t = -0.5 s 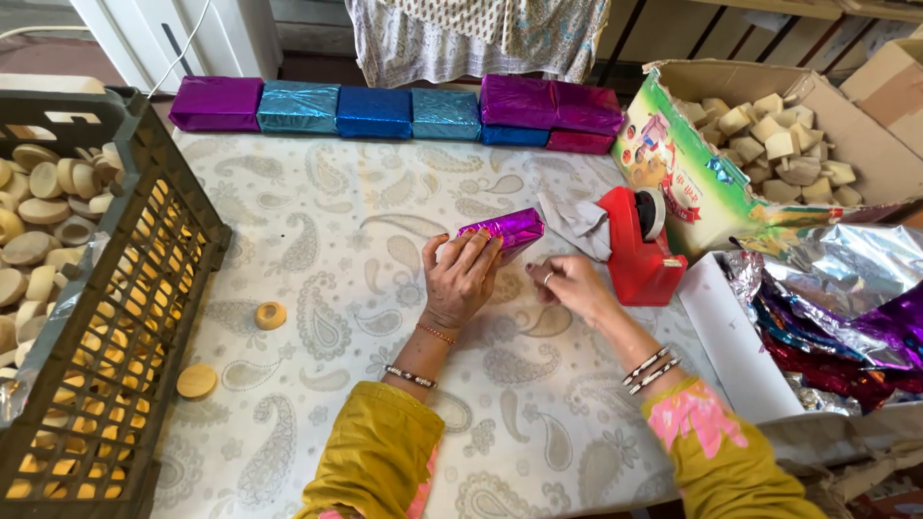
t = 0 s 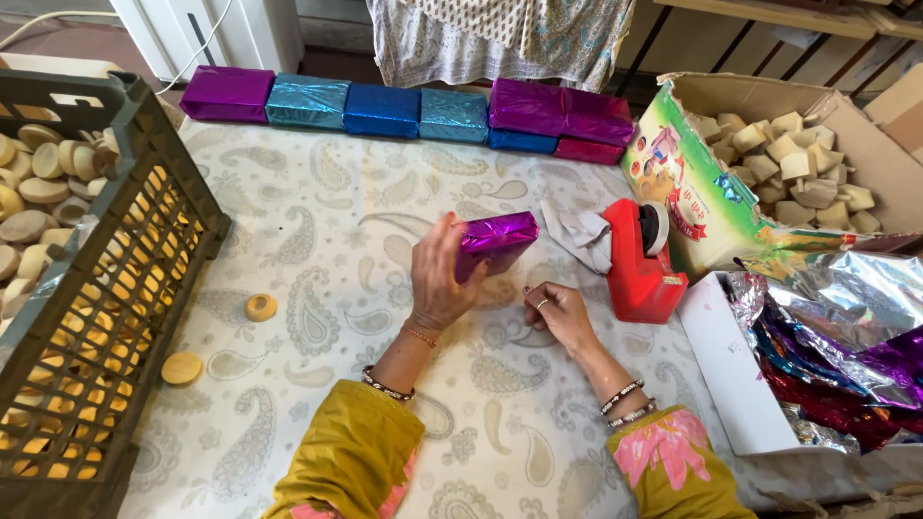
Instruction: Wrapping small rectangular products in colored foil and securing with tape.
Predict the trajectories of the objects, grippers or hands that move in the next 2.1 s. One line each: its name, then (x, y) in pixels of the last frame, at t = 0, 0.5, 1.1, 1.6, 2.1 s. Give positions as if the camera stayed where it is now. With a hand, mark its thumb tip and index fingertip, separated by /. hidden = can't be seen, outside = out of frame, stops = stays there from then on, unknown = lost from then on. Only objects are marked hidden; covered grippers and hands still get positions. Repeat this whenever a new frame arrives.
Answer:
purple foil-wrapped box: (496, 244) (495, 249) (493, 264) (507, 256) (511, 244)
left hand: (484, 257)/(459, 220) (497, 281)/(497, 244) (526, 312)/(523, 275) (463, 246)/(444, 229) (471, 250)/(469, 239)
right hand: (527, 290)/(527, 306) (545, 277)/(530, 291) (539, 276)/(525, 277) (553, 273)/(540, 271) (563, 268)/(545, 268)

